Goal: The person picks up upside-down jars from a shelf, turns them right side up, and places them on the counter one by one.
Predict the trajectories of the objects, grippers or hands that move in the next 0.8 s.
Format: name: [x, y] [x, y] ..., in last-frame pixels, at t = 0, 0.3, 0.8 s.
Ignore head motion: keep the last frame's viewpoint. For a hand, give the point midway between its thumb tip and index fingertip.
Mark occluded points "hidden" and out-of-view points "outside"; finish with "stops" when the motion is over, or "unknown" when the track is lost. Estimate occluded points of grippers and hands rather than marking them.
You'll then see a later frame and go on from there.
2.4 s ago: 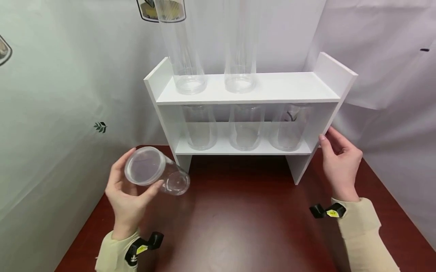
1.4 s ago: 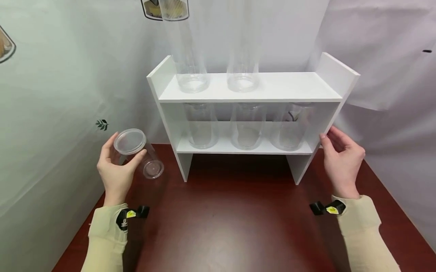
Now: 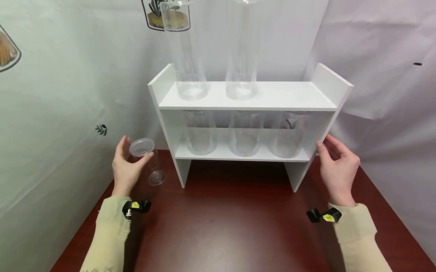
left hand: [132, 144] [125, 132] [143, 115]

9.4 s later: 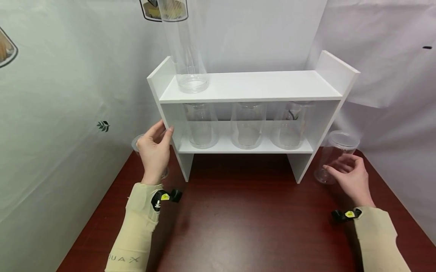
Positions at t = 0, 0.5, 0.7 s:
right hand: [335, 163] [335, 162] [346, 156]

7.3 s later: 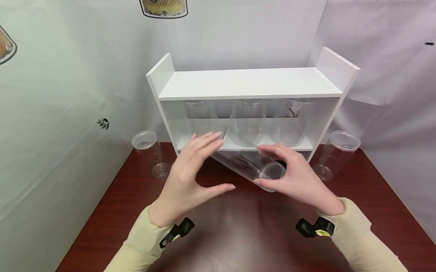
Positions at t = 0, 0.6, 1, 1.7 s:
clear plastic jar with lid: hidden [239, 173] [237, 178] [217, 167]

